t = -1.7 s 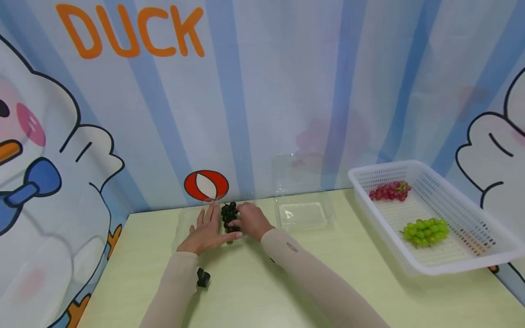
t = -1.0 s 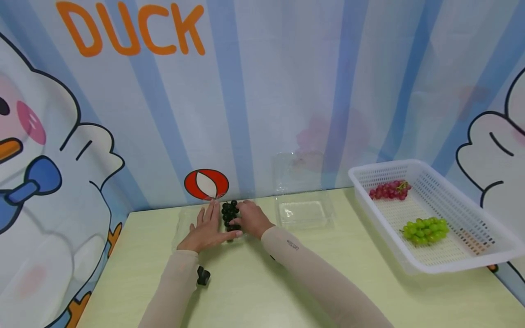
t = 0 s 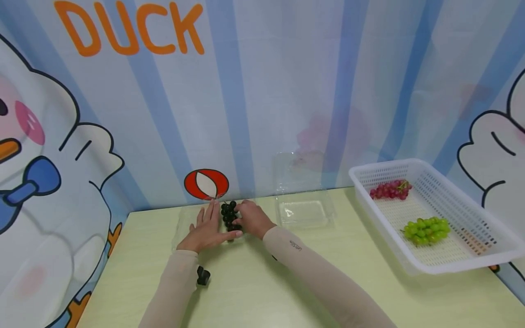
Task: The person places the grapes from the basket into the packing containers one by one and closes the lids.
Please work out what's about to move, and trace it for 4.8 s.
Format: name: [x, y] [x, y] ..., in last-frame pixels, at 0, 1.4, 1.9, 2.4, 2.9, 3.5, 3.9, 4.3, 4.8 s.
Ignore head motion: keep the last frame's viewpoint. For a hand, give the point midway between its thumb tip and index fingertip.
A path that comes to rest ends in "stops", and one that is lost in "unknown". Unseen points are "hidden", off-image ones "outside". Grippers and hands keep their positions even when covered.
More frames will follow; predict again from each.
right hand: [235, 214] [237, 211] [242, 208] [247, 207] [252, 206] [261, 203] [268, 202] [275, 200] [282, 196]

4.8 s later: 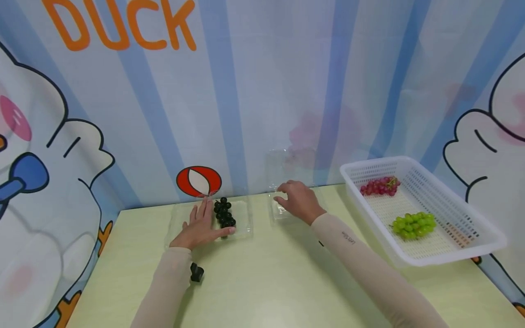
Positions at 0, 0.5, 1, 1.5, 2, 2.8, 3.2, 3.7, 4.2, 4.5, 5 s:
right hand: [274, 193] [285, 186] [291, 180] [304, 174] [320, 171] [334, 164] [347, 164] [359, 167] [370, 177] [372, 182] [372, 185]

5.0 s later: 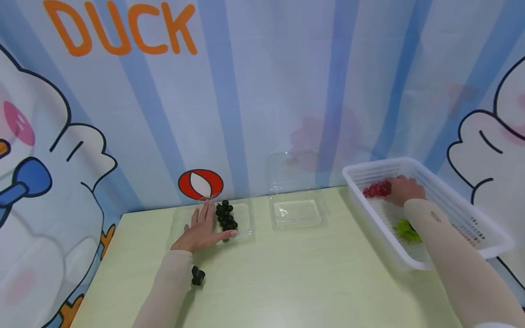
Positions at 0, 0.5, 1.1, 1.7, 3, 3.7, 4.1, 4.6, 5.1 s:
bunch of red grapes: [380, 189] [378, 191] [375, 192] [375, 197] stops
right hand: [375, 186] [376, 188] [374, 188] [376, 196] stops

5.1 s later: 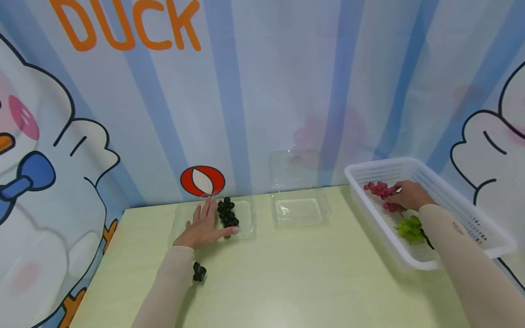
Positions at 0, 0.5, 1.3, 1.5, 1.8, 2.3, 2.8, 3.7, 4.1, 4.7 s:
bunch of red grapes: [383, 193] [380, 190] [376, 186] [374, 184] [370, 180] [365, 176] [356, 172] [334, 172] [326, 174] [313, 175]
right hand: [377, 195] [374, 193] [369, 188] [368, 187] [363, 183] [359, 179] [350, 175] [331, 175] [322, 176] [311, 178]

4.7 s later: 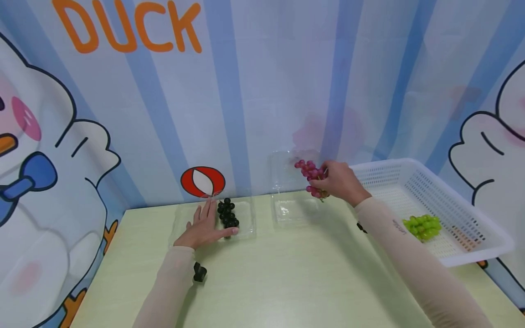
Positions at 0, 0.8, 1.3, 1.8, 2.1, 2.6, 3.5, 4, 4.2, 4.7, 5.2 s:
bunch of red grapes: [313, 176] [300, 178] [292, 178] [287, 180] [282, 182] [275, 183] [262, 189] [259, 192] [258, 193] [254, 195] [251, 198]
right hand: [310, 179] [298, 181] [291, 181] [286, 183] [282, 185] [275, 186] [263, 192] [260, 194] [258, 195] [256, 197] [252, 199]

